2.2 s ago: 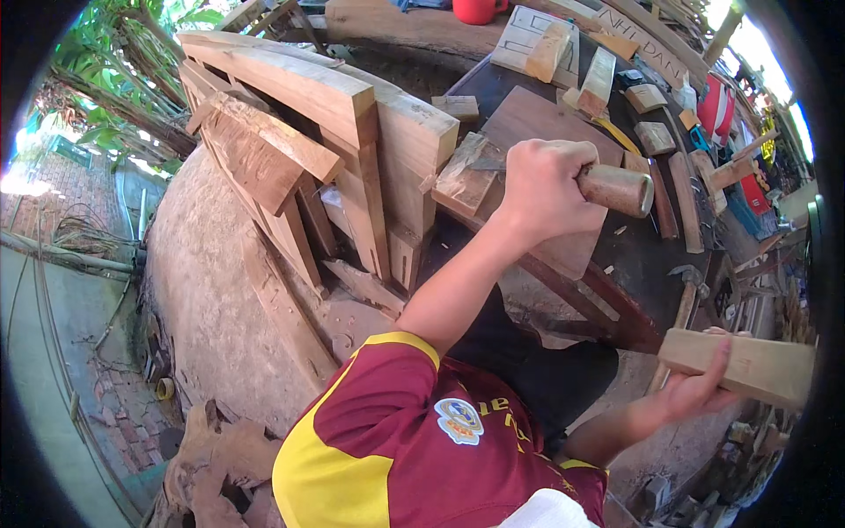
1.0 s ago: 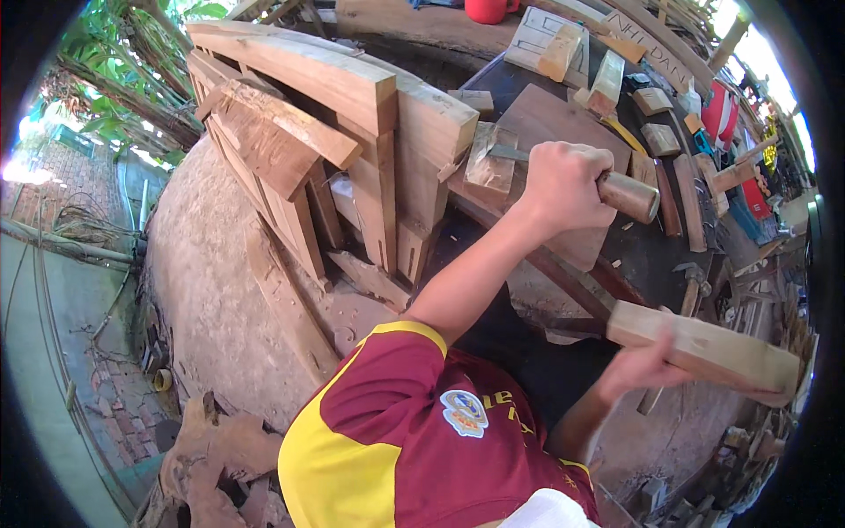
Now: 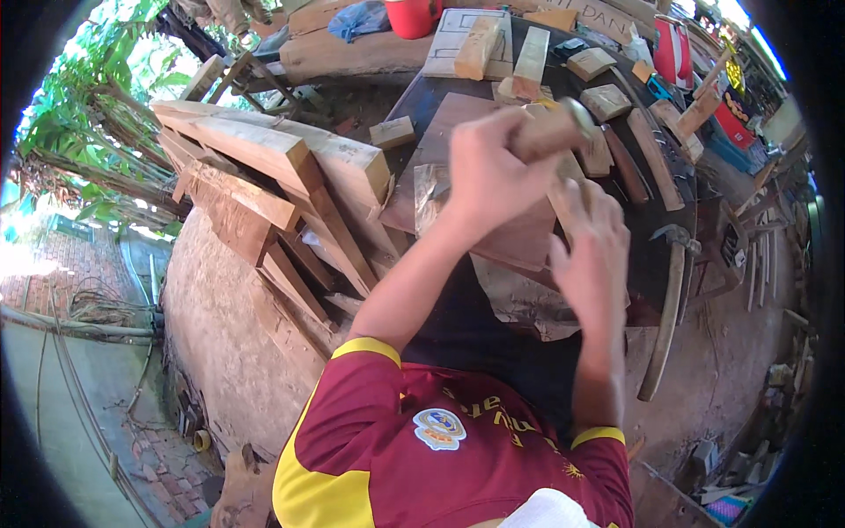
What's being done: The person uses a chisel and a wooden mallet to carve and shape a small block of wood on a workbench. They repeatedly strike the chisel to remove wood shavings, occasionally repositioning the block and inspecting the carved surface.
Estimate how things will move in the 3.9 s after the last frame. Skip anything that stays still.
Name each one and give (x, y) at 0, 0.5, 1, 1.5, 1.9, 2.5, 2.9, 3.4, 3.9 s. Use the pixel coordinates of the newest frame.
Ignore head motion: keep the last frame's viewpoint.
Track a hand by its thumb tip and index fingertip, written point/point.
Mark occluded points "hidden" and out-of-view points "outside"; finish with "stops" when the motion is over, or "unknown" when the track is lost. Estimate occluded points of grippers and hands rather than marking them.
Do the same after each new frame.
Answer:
wooden-handled chisel: (541, 133) (227, 138) (454, 296) (557, 259) (549, 241) (546, 218) (545, 206) (533, 193) (551, 245)
long curved wooden mallet: (565, 185) (583, 209) (583, 209) (583, 209) (571, 182) (608, 210) (695, 336) (685, 292) (650, 236)
left hand: (552, 149)/(531, 139) (273, 95)/(258, 119) (495, 262)/(474, 264) (550, 263)/(553, 241) (536, 241)/(539, 221) (541, 222)/(531, 206) (541, 211)/(526, 196) (527, 200)/(513, 186) (538, 247)/(535, 230)
right hand: (562, 234)/(575, 183) (432, 240)/(446, 218) (479, 230)/(480, 183) (580, 255)/(606, 208) (578, 258)/(605, 205) (601, 282)/(644, 236) (645, 328)/(683, 329) (605, 307)/(661, 305) (585, 306)/(638, 283)

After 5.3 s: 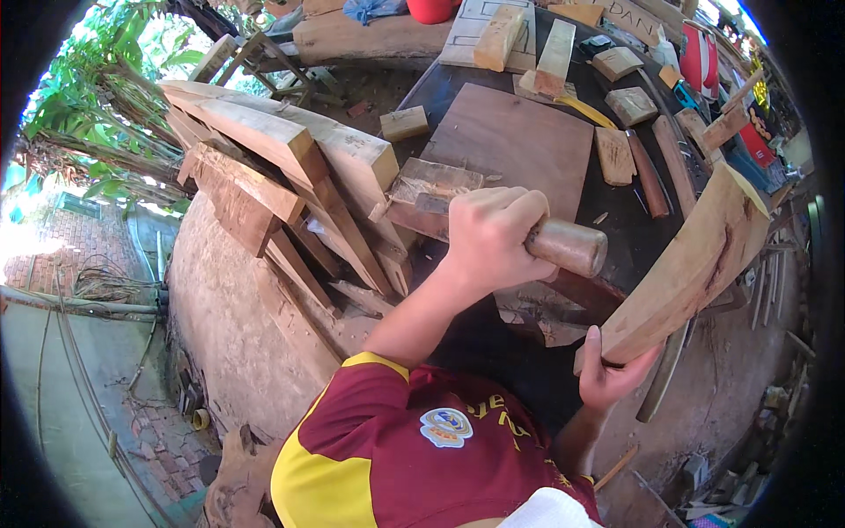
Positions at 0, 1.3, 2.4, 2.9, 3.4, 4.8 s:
wooden-handled chisel: (547, 240) (554, 210) (538, 213) (528, 234) (490, 260) (458, 271)
long curved wooden mallet: (687, 271) (638, 245) (678, 342) (670, 334) (645, 299) (610, 192)
left hand: (543, 250)/(529, 223) (545, 222)/(531, 203) (528, 218)/(515, 198) (523, 232)/(509, 216) (482, 266)/(482, 249) (460, 277)/(479, 233)
right hand: (595, 332)/(658, 319) (583, 316)/(636, 298) (586, 328)/(649, 324) (588, 331)/(663, 343) (572, 334)/(626, 324) (558, 294)/(566, 285)

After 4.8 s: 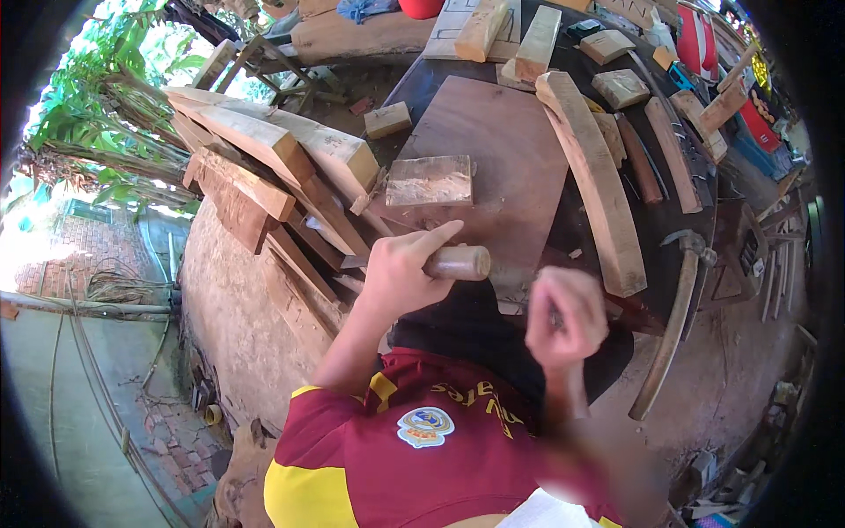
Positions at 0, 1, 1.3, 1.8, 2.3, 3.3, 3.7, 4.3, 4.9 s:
wooden-handled chisel: (441, 261) (312, 266) (312, 214) (505, 362) (525, 349) (539, 266) (541, 263) (555, 242) (575, 223)
long curved wooden mallet: (597, 178) (597, 178) (597, 178) (597, 178) (598, 161) (597, 158) (598, 161) (597, 155) (598, 152)
small carved wood block: (429, 183) (412, 166) (409, 172) stops
left hand: (444, 267)/(461, 223) (424, 192)/(376, 181) (343, 198)/(325, 209) (512, 356)/(499, 340) (517, 333)/(519, 314) (533, 255)/(515, 238) (548, 234)/(515, 238) (540, 246)/(537, 218) (547, 237)/(539, 211)
right hand: (541, 283)/(548, 275) (510, 311)/(518, 296) (514, 308)/(520, 293) (575, 284)/(584, 272) (609, 229)/(644, 201) (607, 231)/(641, 200) (609, 232)/(642, 200) (606, 247)/(639, 194) (615, 250)/(639, 192)

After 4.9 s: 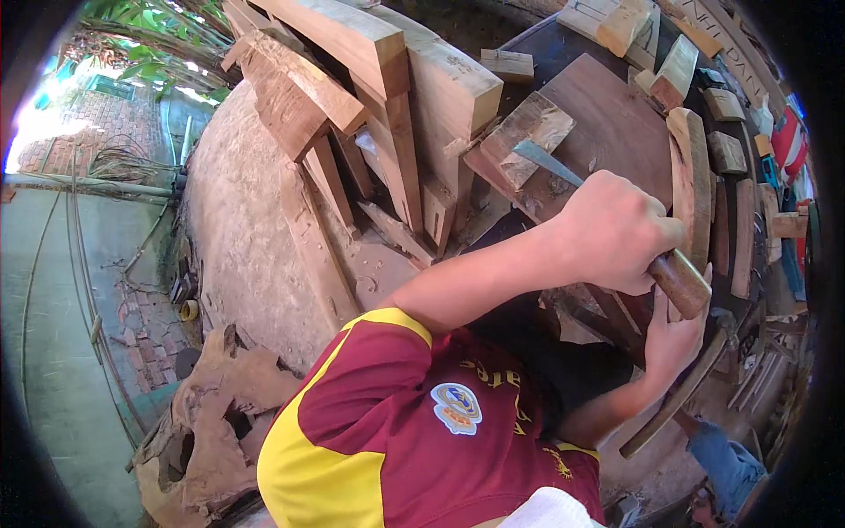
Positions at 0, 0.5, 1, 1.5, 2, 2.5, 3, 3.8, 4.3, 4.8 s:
wooden-handled chisel: (669, 271) (659, 281) (681, 265) (687, 265) (692, 258) (693, 232) (689, 232) (695, 198) (694, 202) (653, 328)
long curved wooden mallet: (695, 205) (691, 202) (698, 200) (732, 355) (728, 437) (744, 314) (719, 419) (737, 380) (740, 324) (735, 295)
left hand: (638, 269)/(644, 244) (628, 279)/(634, 258) (654, 264)/(657, 242) (656, 266)/(663, 236) (659, 261)/(667, 229) (661, 233)/(663, 205) (663, 232)/(661, 206) (673, 202)/(668, 178) (673, 204)/(667, 181) (630, 314)/(637, 289)
right hand: (668, 297)/(711, 260) (668, 295)/(710, 261) (674, 293)/(710, 271) (674, 360)/(715, 340) (707, 389)/(736, 414) (661, 333)/(713, 357) (689, 368)/(715, 399) (697, 348)/(731, 369) (672, 331)/(722, 334) (652, 332)/(699, 333)

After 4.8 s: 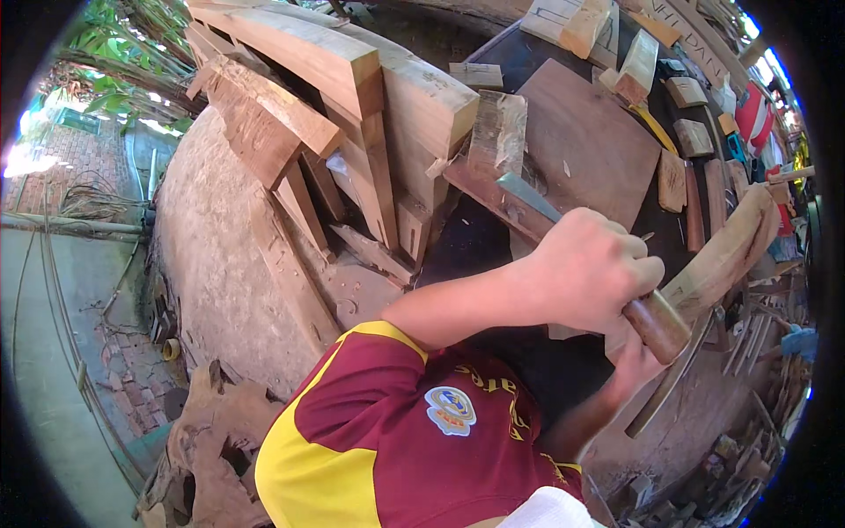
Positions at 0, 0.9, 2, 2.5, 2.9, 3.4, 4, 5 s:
wooden-handled chisel: (644, 312) (663, 203) (494, 361) (632, 314) (661, 189) (665, 172) (662, 161) (658, 168)
long curved wooden mallet: (716, 268) (699, 294) (660, 249) (665, 240) (661, 260) (667, 294) (659, 269) (737, 240)
left hand: (620, 302)/(624, 278) (644, 211)/(638, 189) (517, 336)/(500, 347) (625, 306)/(633, 294) (650, 199)/(653, 174) (656, 186)/(649, 148) (655, 167)/(640, 150) (647, 185)/(634, 164)
right hand: (640, 316)/(685, 309) (630, 324)/(681, 319) (611, 315)/(667, 282) (611, 317)/(663, 289) (610, 325)/(664, 298) (619, 323)/(674, 310) (619, 323)/(667, 291) (681, 303)/(735, 292)

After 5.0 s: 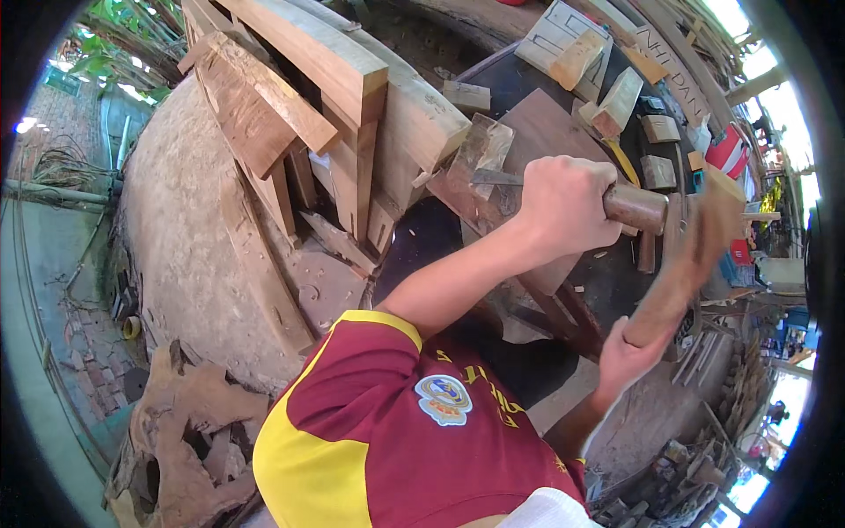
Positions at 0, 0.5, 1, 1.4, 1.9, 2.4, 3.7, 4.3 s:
wooden-handled chisel: (618, 203) (615, 213) (610, 220) (606, 238) (604, 223) (608, 227) (598, 213) (594, 220)
long curved wooden mallet: (684, 268) (672, 277) (669, 296) (677, 363) (679, 402) (674, 394) (683, 348) (656, 389)
left hand: (606, 215)/(597, 197) (602, 220)/(594, 203) (598, 223)/(591, 205) (589, 237)/(586, 222) (596, 229)/(590, 209) (592, 231)/(590, 214) (589, 218)/(583, 203) (585, 222)/(581, 206)
right hand: (627, 315)/(678, 311) (615, 322)/(664, 318) (613, 319)/(659, 328) (627, 338)/(667, 353) (647, 347)/(679, 388) (641, 339)/(676, 369) (622, 336)/(665, 358) (597, 337)/(645, 353)

